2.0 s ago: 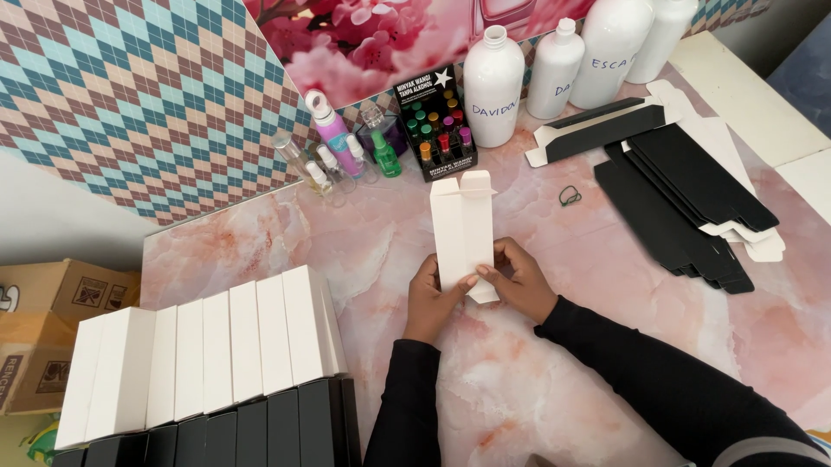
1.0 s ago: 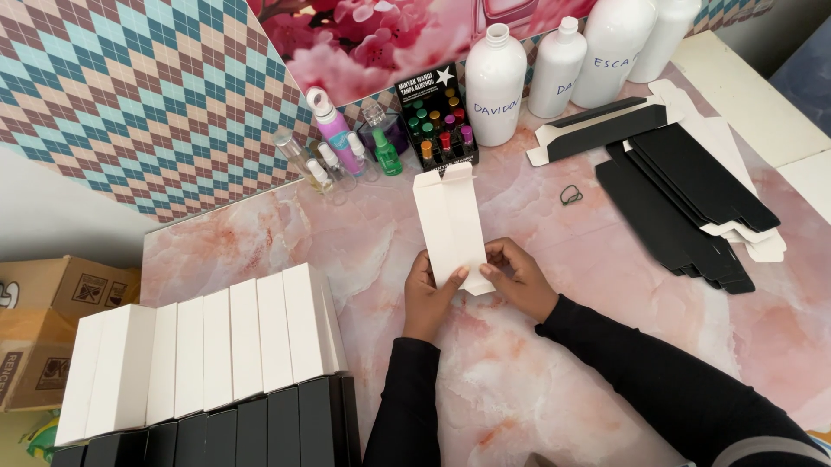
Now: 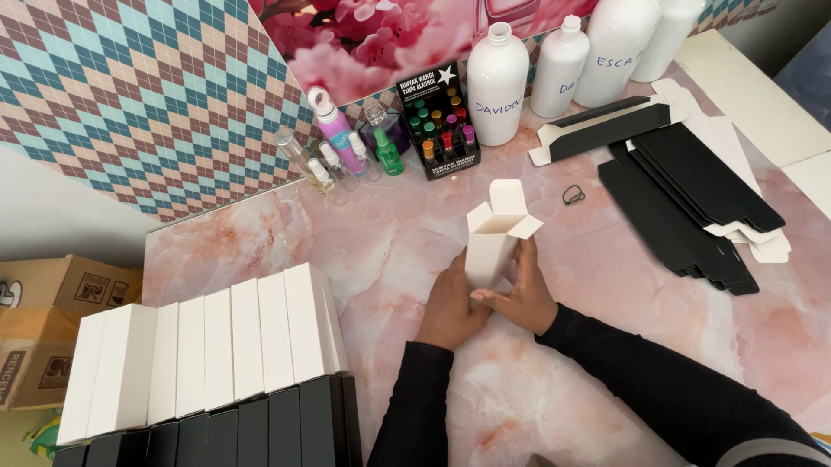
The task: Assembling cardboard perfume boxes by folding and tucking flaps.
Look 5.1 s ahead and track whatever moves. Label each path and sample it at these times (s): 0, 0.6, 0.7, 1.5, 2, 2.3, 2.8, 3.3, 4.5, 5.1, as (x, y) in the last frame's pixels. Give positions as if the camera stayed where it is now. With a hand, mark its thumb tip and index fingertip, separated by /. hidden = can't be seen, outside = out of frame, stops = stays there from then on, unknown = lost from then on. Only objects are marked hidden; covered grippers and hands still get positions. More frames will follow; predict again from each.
white cardboard perfume box: (491, 246) (483, 265) (471, 274) (473, 285) (473, 287) (470, 288) (470, 286) (463, 238) (480, 278) (482, 284)
left hand: (500, 292)/(476, 241) (480, 300)/(461, 249) (481, 306)/(442, 258) (471, 315)/(466, 281) (467, 310)/(455, 284) (465, 312)/(450, 290) (467, 310)/(462, 296) (432, 272)/(386, 243) (494, 303)/(463, 266) (478, 315)/(472, 290)
right hand: (469, 294)/(523, 218) (483, 287)/(482, 249) (474, 297)/(466, 256) (494, 315)/(475, 281) (481, 307)/(491, 284) (487, 301)/(476, 292) (482, 310)/(471, 297) (506, 274)/(516, 279) (498, 295)/(493, 253) (492, 307)/(493, 282)

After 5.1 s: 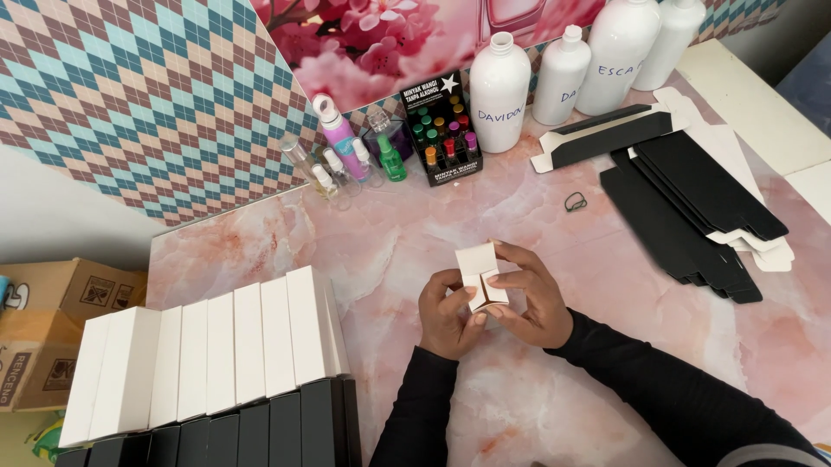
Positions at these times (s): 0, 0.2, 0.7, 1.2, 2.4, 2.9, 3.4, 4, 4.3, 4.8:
white cardboard perfume box: (483, 285) (478, 288) (482, 289) (483, 282) (503, 271) (498, 265) (501, 269) (506, 270) (499, 265) (506, 270)
left hand: (479, 316)/(473, 292) (477, 312)/(464, 287) (483, 318)/(468, 295) (474, 314)/(471, 286) (521, 338)/(487, 251) (518, 329)/(486, 249) (519, 338)/(497, 257) (520, 332)/(494, 265) (516, 330)/(490, 251) (517, 335)/(494, 263)
right hand: (493, 309)/(493, 284) (481, 307)/(498, 289) (498, 300)/(491, 295) (493, 302)/(485, 290) (488, 262)/(504, 206) (485, 291)/(505, 206) (528, 218)/(526, 204) (514, 226)/(526, 203) (511, 233)/(517, 204) (505, 237)/(513, 212)

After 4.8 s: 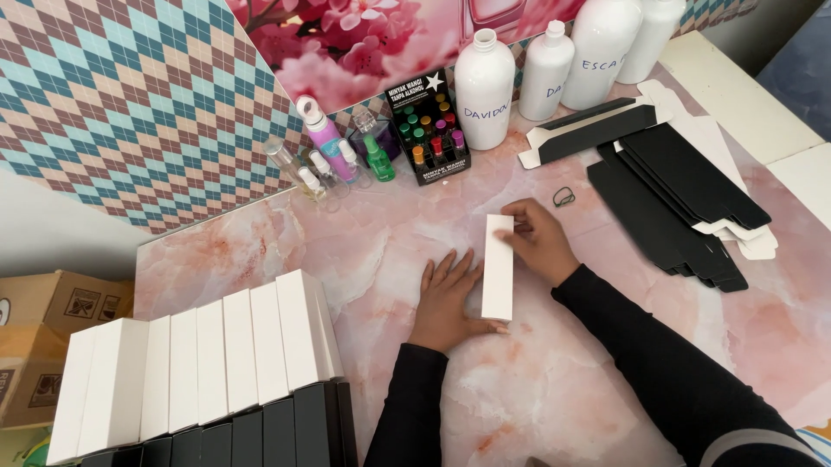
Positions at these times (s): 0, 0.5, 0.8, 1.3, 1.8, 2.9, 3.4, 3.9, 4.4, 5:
left hand: (510, 332)/(485, 261) (509, 329)/(482, 254) (512, 334)/(484, 262) (511, 331)/(482, 259) (509, 332)/(480, 255) (510, 328)/(486, 264) (511, 332)/(465, 245) (511, 332)/(487, 265) stops
right hand: (495, 234)/(502, 209) (491, 257)/(499, 210) (483, 263)/(486, 214) (475, 325)/(470, 222) (509, 226)/(510, 202) (509, 221)/(506, 213) (493, 245)/(512, 208) (484, 282)/(488, 214) (498, 300)/(489, 212) (487, 298)/(484, 212)

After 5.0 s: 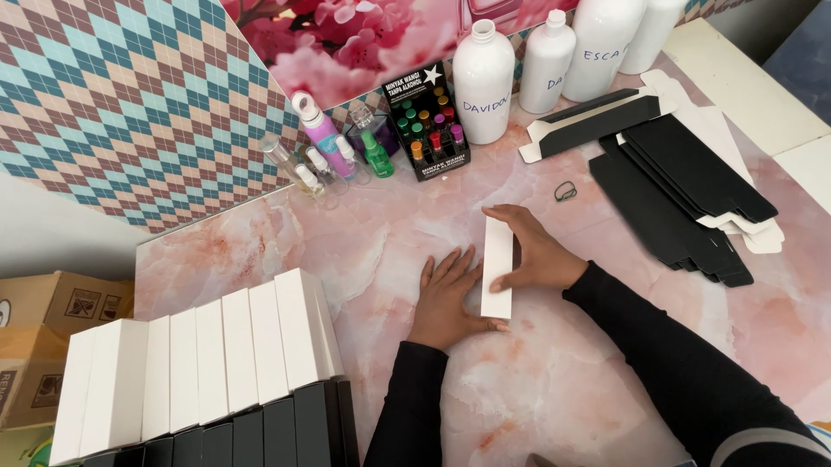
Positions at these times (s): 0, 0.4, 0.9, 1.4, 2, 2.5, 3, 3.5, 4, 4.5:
white cardboard perfume box: (497, 267) (500, 258) (498, 261) (497, 260) (499, 268) (499, 257) (497, 239) (469, 325) (287, 395) (159, 359)
left hand: (512, 328)/(487, 259) (506, 322)/(484, 247) (510, 322)/(487, 260) (511, 325)/(477, 248) (512, 327)/(488, 260) (508, 318)/(485, 258) (479, 300)/(463, 268) (469, 423)/(445, 399) outside (153, 452)/(130, 433)
right hand: (487, 294)/(484, 208) (529, 209)/(536, 182) (488, 272)/(491, 203) (514, 218)/(513, 196) (480, 279)/(482, 210) (517, 209)/(511, 207) (531, 208)/(531, 200) (484, 286)/(481, 274) (302, 361)/(294, 335) (141, 356)/(143, 326)

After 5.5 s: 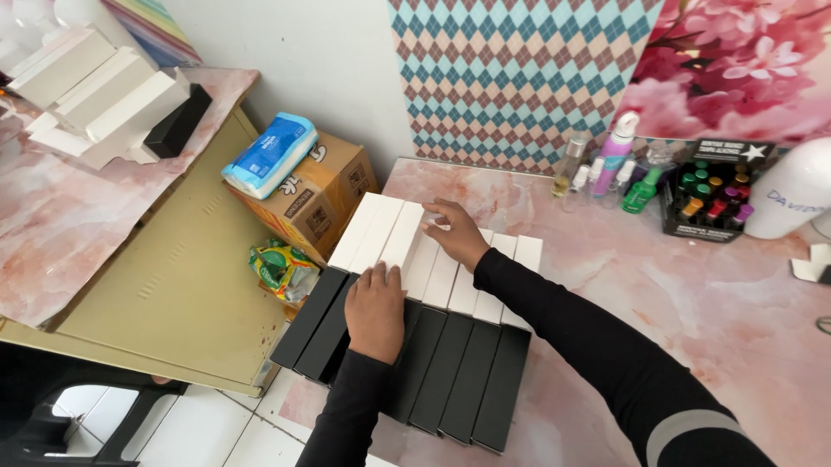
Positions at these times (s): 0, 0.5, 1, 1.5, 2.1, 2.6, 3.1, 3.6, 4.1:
left hand: (403, 292)/(394, 269) (627, 399)/(615, 354) outside/(730, 412) (712, 461)/(711, 403) outside outside outside outside outside
right hand: (425, 225)/(425, 205) (585, 336)/(572, 317) (713, 433)/(704, 399) (720, 427)/(704, 404) outside outside outside outside outside

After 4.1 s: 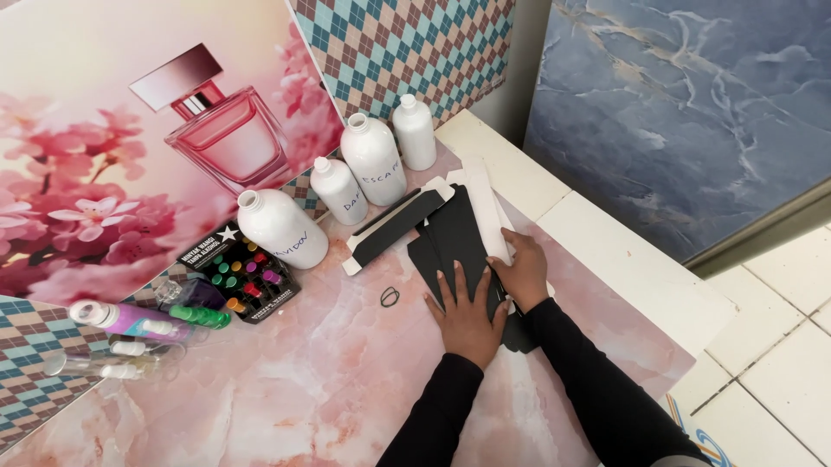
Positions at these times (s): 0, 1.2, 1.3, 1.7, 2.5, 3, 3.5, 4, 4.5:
flat white box blank: (487, 218) (487, 213) (488, 213) (490, 214) (346, 392) (328, 446) (306, 460) (299, 458) outside
left hand: (507, 300)/(487, 271) (510, 300)/(487, 266) (508, 299)/(483, 267) (506, 299)/(466, 271) (328, 450)/(312, 419) outside/(300, 445) outside/(283, 458) outside/(277, 450) outside/(239, 456)
right hand: (489, 258)/(504, 229) (489, 256)/(499, 241) (496, 249)/(501, 239) (525, 243)/(521, 230) (379, 443)/(375, 392) outside outside/(313, 452) outside outside

